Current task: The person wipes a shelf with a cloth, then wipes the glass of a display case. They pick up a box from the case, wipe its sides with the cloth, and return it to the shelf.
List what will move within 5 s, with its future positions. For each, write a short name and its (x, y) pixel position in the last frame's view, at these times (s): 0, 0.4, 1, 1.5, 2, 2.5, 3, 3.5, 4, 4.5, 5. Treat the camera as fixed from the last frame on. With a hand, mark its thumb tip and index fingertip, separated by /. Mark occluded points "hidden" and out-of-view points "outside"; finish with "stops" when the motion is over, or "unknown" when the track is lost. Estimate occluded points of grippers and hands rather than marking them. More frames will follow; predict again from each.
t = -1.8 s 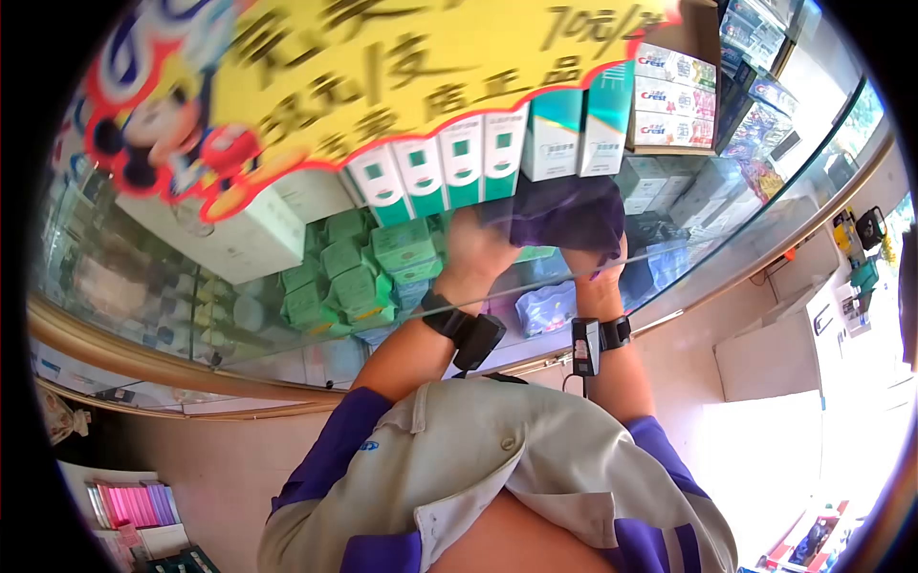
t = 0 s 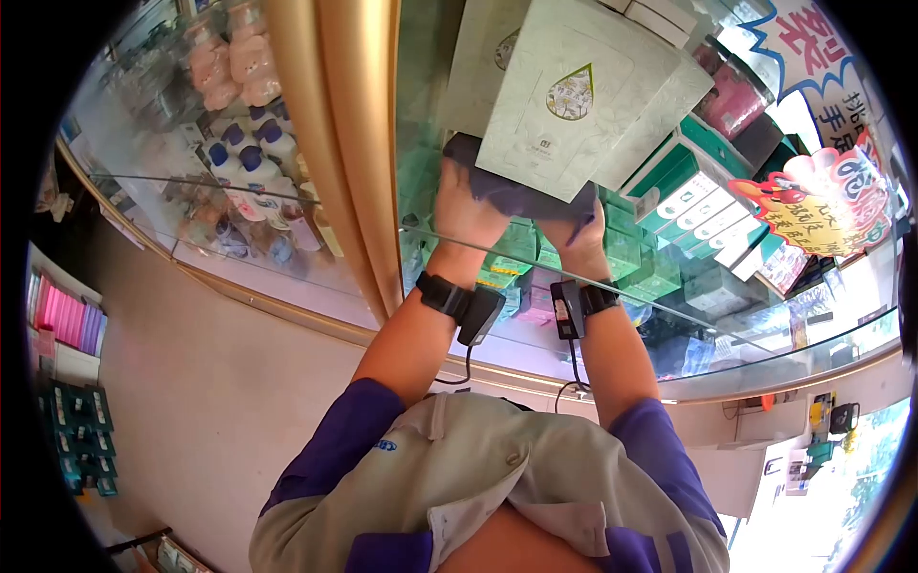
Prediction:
purple cloth: (519, 192) (512, 238) (676, 343) (724, 374) (665, 344) (514, 294) (500, 279) (500, 303) (431, 303) (500, 263) (598, 276)
left hand: (456, 155)/(489, 139) (417, 230)/(466, 196) (639, 305)/(677, 293) (736, 347)/(746, 343) (644, 305)/(671, 304) (439, 278)/(485, 248) (427, 249)/(486, 224) (444, 277)/(497, 239) (369, 289)/(379, 260) (475, 194)/(484, 167) (567, 285)/(584, 249)
right hand: (583, 185)/(559, 162) (561, 230)/(544, 204) (703, 335)/(710, 319) (735, 375)/(737, 360) (693, 331)/(693, 316) (557, 288)/(541, 263) (529, 280)/(511, 250) (526, 318)/(526, 292) (513, 305)/(503, 270) (554, 271)/(543, 240) (628, 309)/(643, 288)

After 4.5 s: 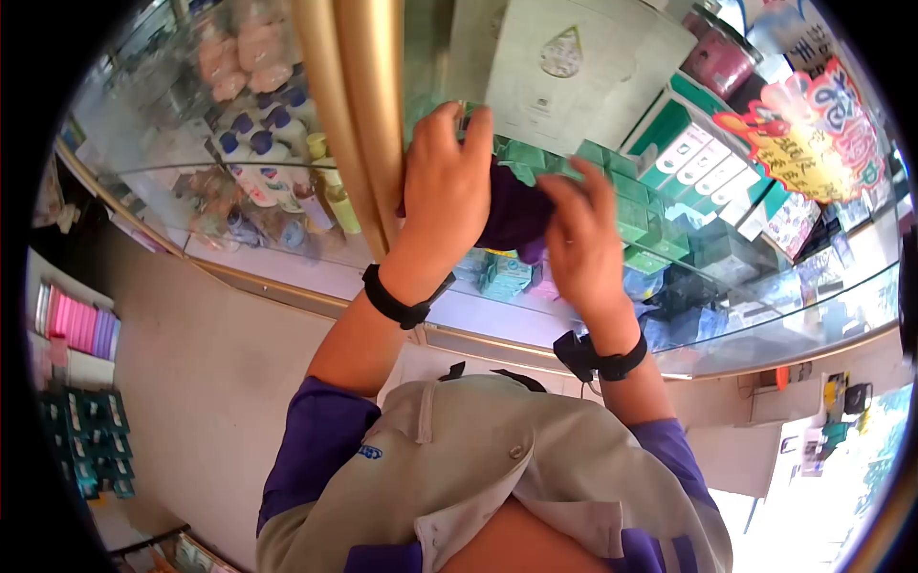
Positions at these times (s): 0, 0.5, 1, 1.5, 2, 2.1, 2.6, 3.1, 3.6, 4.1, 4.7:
purple cloth: (505, 208) (601, 223) (688, 249) (736, 273) (668, 241) (666, 241) (724, 265) (644, 229) (582, 207) (706, 262) (727, 269)
left hand: (478, 145)/(485, 119) (572, 232)/(586, 196) (661, 259)/(678, 230) (717, 285)/(737, 262) (628, 247)/(653, 217) (627, 243)/(649, 212) (710, 273)/(722, 248) (613, 238)/(635, 211) (527, 213)/(550, 174) (681, 260)/(695, 233) (710, 278)/(722, 256)
right hand: (558, 216)/(544, 185) (634, 257)/(647, 234) (685, 280)/(697, 249) (735, 301)/(750, 272) (677, 269)/(688, 239) (675, 269)/(684, 240) (727, 287)/(735, 263) (662, 252)/(663, 225) (613, 239)/(613, 206) (719, 282)/(725, 256) (724, 292)/(738, 266)

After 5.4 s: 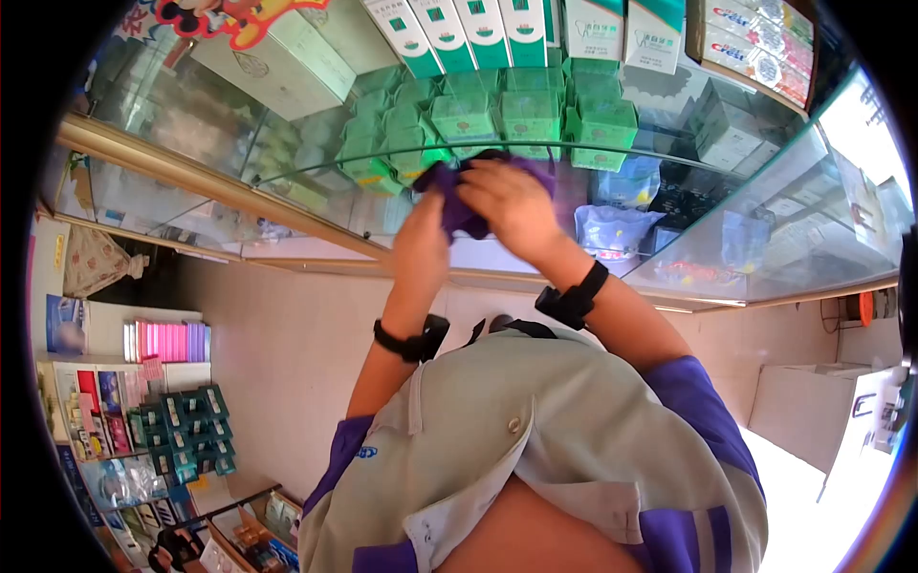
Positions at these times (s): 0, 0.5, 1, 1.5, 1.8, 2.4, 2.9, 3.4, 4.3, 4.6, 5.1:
purple cloth: (466, 193) (554, 214) (527, 202) (459, 214) (561, 200) (467, 215) (395, 219) (445, 228) (466, 221) (559, 239) (429, 233)
left hand: (435, 218)/(440, 186) (546, 245)/(549, 212) (521, 233)/(510, 202) (450, 244)/(446, 222) (547, 228)/(546, 196) (463, 251)/(455, 222) (378, 237)/(385, 233) (425, 228)/(440, 218) (451, 235)/(465, 216) (544, 241)/(564, 229) (413, 239)/(420, 222)
right hand: (487, 200)/(464, 183) (567, 238)/(571, 215) (531, 211)/(543, 184) (469, 237)/(467, 206) (560, 210)/(573, 184) (480, 237)/(474, 207) (397, 246)/(381, 222) (466, 256)/(448, 224) (466, 248)/(455, 218) (554, 263)/(554, 227) (432, 258)/(424, 230)

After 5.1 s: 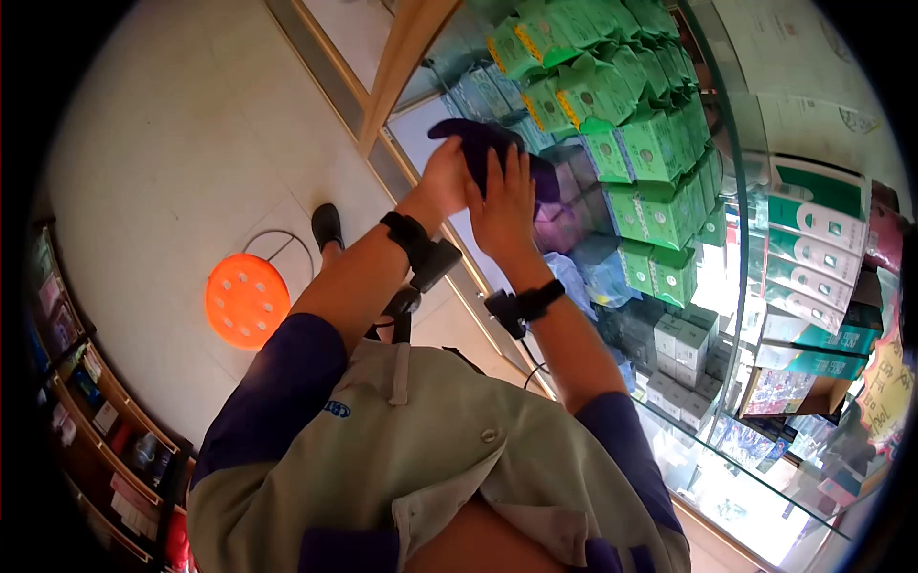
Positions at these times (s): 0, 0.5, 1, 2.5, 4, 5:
purple cloth: (492, 155) (513, 149) (565, 297) (572, 269) (562, 318) (644, 258)
green box-shaped pack: hidden hidden hidden hidden (603, 269) (612, 221)
left hand: (464, 132)/(495, 132) (483, 158)/(511, 157) (547, 286)/(557, 296) (603, 268)/(605, 257) (580, 272)/(588, 227) (596, 242)/(627, 215)
right hand: (470, 182)/(496, 148) (482, 171)/(495, 136) (547, 307)/(562, 284) (588, 276)/(592, 261) (594, 307)/(607, 294) (628, 256)/(664, 250)

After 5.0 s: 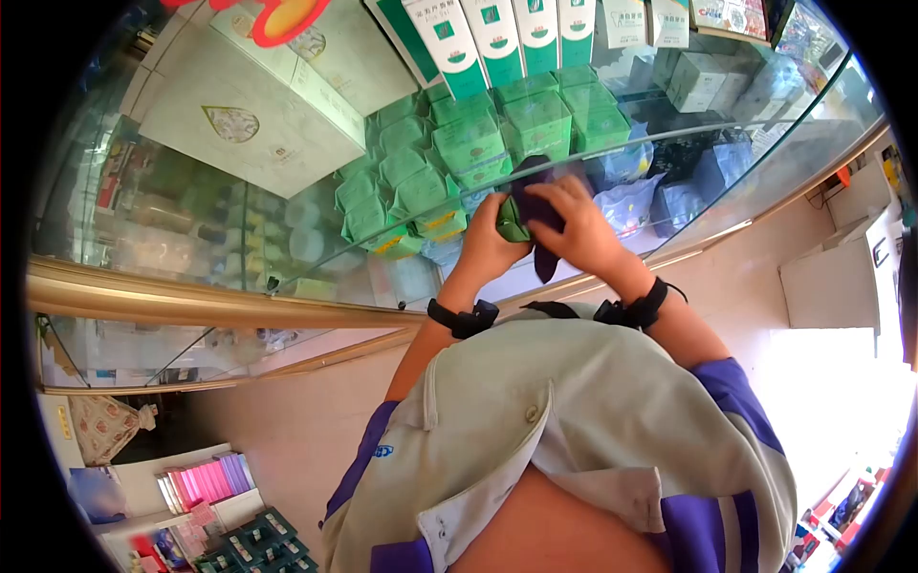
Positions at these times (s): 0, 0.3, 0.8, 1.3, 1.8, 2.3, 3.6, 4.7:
purple cloth: (542, 208) (544, 225) (574, 215) (557, 203) (553, 200) (553, 205) (610, 210) (616, 200)
green box-shaped pack: (519, 216) (558, 215) (549, 216) (553, 200) (556, 190) (553, 189) (549, 195) (596, 235)
left hand: (535, 234)/(516, 200) (552, 237)/(532, 206) (564, 231)/(540, 191) (562, 225)/(535, 191) (541, 198)/(521, 174) (524, 189)/(520, 172) (537, 174)/(524, 168) (600, 243)/(586, 171)
right hand: (539, 222)/(536, 186) (547, 243)/(540, 215) (579, 231)/(576, 204) (572, 235)/(567, 208) (568, 238)/(559, 213) (561, 244)/(548, 226) (611, 211)/(607, 190) (830, 465)/(834, 493)

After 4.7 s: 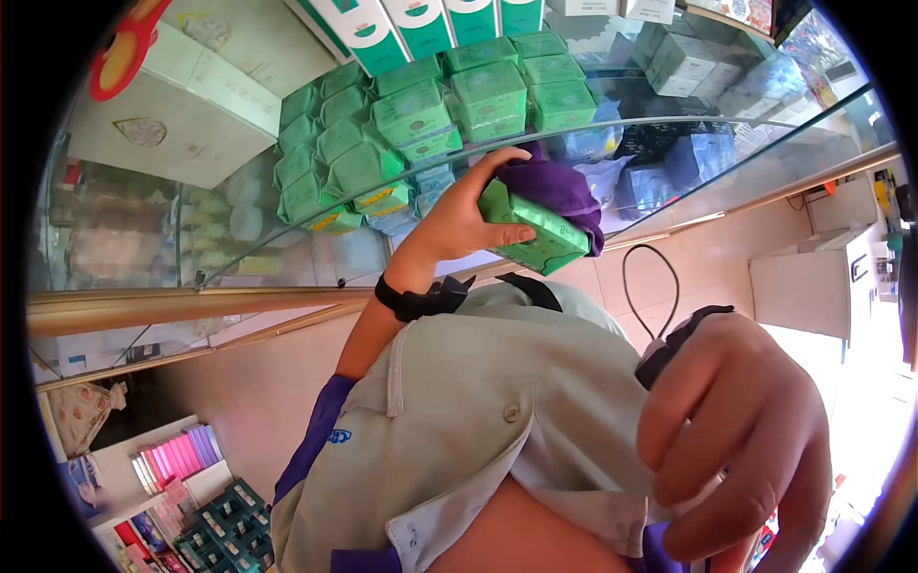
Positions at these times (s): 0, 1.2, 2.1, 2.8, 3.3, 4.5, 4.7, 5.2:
purple cloth: (559, 191) (542, 171) (571, 165) (606, 170) (609, 180) (454, 253) (457, 233) (473, 214)
green box-shaped pack: (532, 229) (521, 222) (515, 190) (541, 178) (546, 184) (483, 205) (493, 186) (492, 171)
left hand: (534, 239)/(528, 155) (528, 233)/(483, 131) (518, 194)/(468, 119) (503, 149)/(523, 156) (504, 162)/(544, 169) (449, 180)/(477, 182) (456, 181)/(484, 183) (452, 162)/(487, 168)
right hand: outside (544, 193)/(546, 159) (552, 162)/(566, 138) (600, 178)/(615, 152) (606, 188)/(613, 167) (463, 261)/(469, 233) (467, 240)/(476, 210) (479, 212)/(492, 184)

